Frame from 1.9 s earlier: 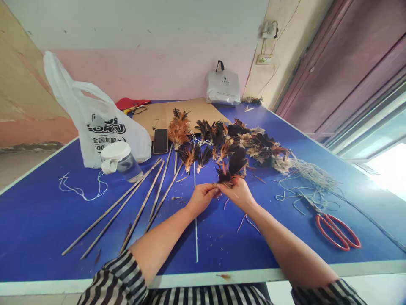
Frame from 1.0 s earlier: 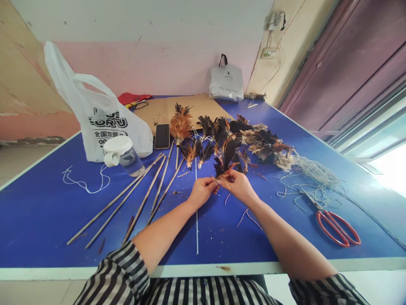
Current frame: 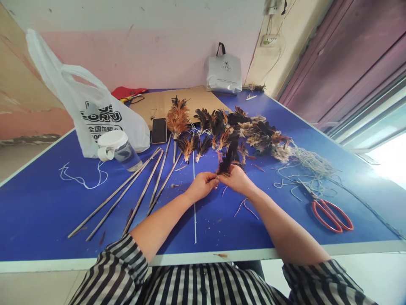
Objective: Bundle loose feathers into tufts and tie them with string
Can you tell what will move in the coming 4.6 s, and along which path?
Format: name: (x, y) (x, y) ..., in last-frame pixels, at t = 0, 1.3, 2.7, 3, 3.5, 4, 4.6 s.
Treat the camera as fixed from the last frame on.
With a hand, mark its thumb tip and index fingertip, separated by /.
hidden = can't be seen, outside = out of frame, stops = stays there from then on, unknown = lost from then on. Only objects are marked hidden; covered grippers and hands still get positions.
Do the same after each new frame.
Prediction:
brown and black feather tuft: (227, 160) (215, 156) (214, 155) (217, 156) (219, 158) (223, 159) (230, 162)
left hand: (220, 181)/(220, 186) (219, 174)/(220, 177) (214, 171)/(216, 175) (215, 174)/(218, 177) (217, 176)/(217, 180) (219, 178)/(219, 181) (216, 183)/(215, 189)
right hand: (219, 177)/(217, 176) (217, 180)/(215, 167) (229, 184)/(228, 187) (225, 183)/(224, 183) (220, 183)/(217, 179) (221, 176)/(219, 178) (218, 180)/(218, 183)

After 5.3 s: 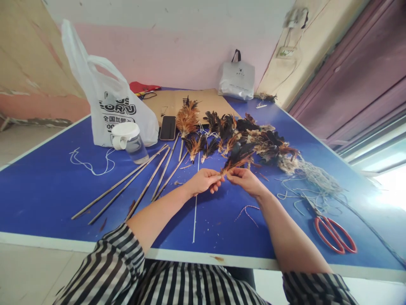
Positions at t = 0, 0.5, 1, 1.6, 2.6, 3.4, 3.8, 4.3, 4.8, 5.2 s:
brown and black feather tuft: (236, 159) (237, 172) (235, 167) (225, 160) (230, 162) (235, 163) (238, 168) (235, 165) (235, 168) (230, 167)
left hand: (224, 177)/(225, 183) (216, 186)/(215, 193) (226, 183)/(227, 189) (220, 178)/(224, 178) (223, 180)/(224, 182) (221, 182)/(220, 183) (223, 184)/(220, 185) (222, 183)/(222, 184) (223, 183)/(225, 183) (224, 183)/(225, 181)
right hand: (227, 178)/(226, 180) (219, 183)/(220, 186) (228, 180)/(229, 183) (227, 175)/(226, 176) (224, 179)/(223, 181) (224, 182)/(217, 182) (222, 185)/(217, 186) (223, 183)/(216, 183) (224, 186)/(217, 190) (223, 181)/(223, 180)

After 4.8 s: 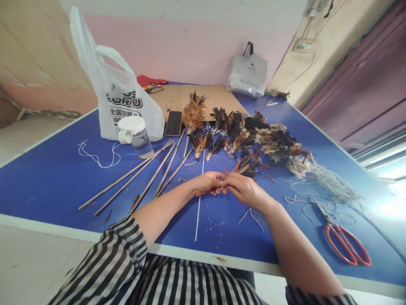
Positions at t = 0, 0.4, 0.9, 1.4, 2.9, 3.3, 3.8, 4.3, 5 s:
brown and black feather tuft: (242, 168) (237, 167) (235, 171) (234, 171) (233, 172) (233, 172) (230, 169) stops
left hand: (229, 183)/(230, 182) (230, 183)/(230, 181) (229, 183)/(230, 177) (229, 187)/(231, 176) (230, 184)/(224, 185) stops
right hand: (229, 186)/(222, 189) (229, 180)/(228, 180) (230, 183)/(223, 175) (229, 185)/(224, 185) (226, 181)/(225, 181) (227, 180)/(225, 177) (227, 182)/(225, 177) (229, 181)/(225, 174) (229, 184)/(226, 181)

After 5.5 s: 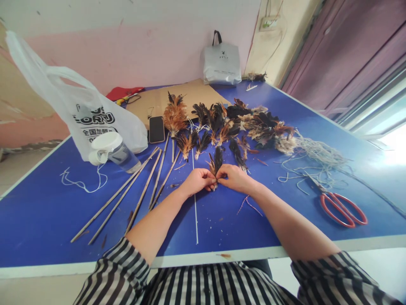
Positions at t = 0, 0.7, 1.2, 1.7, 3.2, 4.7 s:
brown and black feather tuft: (216, 164) (216, 163) (225, 164) (226, 166) (222, 170) (219, 163)
left hand: (218, 181)/(215, 181) (217, 183)/(214, 180) (216, 182)/(218, 182) (215, 181)/(216, 183) (206, 177)/(206, 179) (217, 179)/(213, 181)
right hand: (220, 180)/(218, 181) (220, 180)/(217, 181) (221, 181)/(215, 179) (220, 181)/(213, 181) (217, 184)/(220, 183) (218, 172)/(221, 176)

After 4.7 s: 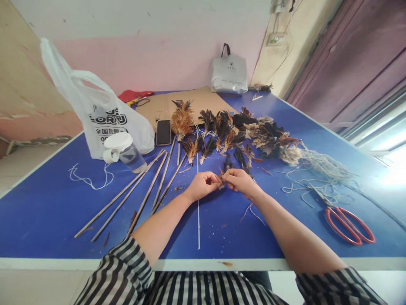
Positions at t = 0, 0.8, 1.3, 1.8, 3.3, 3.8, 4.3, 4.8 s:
brown and black feather tuft: (226, 169) (216, 173) (218, 168) (209, 155) (206, 148) stops
long black feather bunch: (241, 158) (241, 158) (241, 158) (241, 158) (225, 153) (231, 154) (226, 153) (232, 151)
left hand: (222, 185)/(218, 186) (222, 186)/(218, 186) (219, 179)/(211, 181) (207, 170)/(204, 173) (230, 180)/(231, 181) (229, 184)/(225, 187) (223, 177)/(225, 181) (221, 177)/(222, 177)
right hand: (223, 177)/(225, 182) (219, 182)/(225, 183) (240, 163)/(239, 168) (251, 162)/(251, 167) (230, 175)/(232, 179) (224, 180)/(227, 181) (223, 177)/(226, 176) (223, 175)/(226, 177)

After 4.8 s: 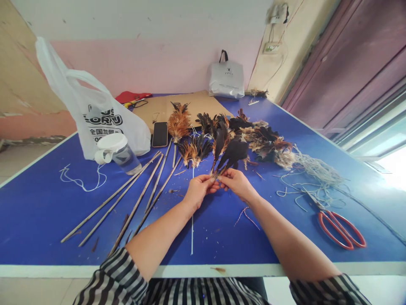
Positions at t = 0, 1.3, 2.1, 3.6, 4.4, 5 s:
long black feather bunch: (226, 154) (231, 160) (220, 157) (225, 155) (205, 153) (230, 158)
left hand: (216, 179)/(216, 180) (221, 187)/(220, 194) (220, 184)/(222, 187) (217, 177)/(218, 185) (214, 176)/(218, 176) (219, 182)/(221, 190)
right hand: (217, 178)/(220, 180) (217, 181)/(217, 180) (216, 179)/(216, 178) (220, 176)/(218, 174) (215, 185)/(216, 173) (218, 176)/(217, 176)

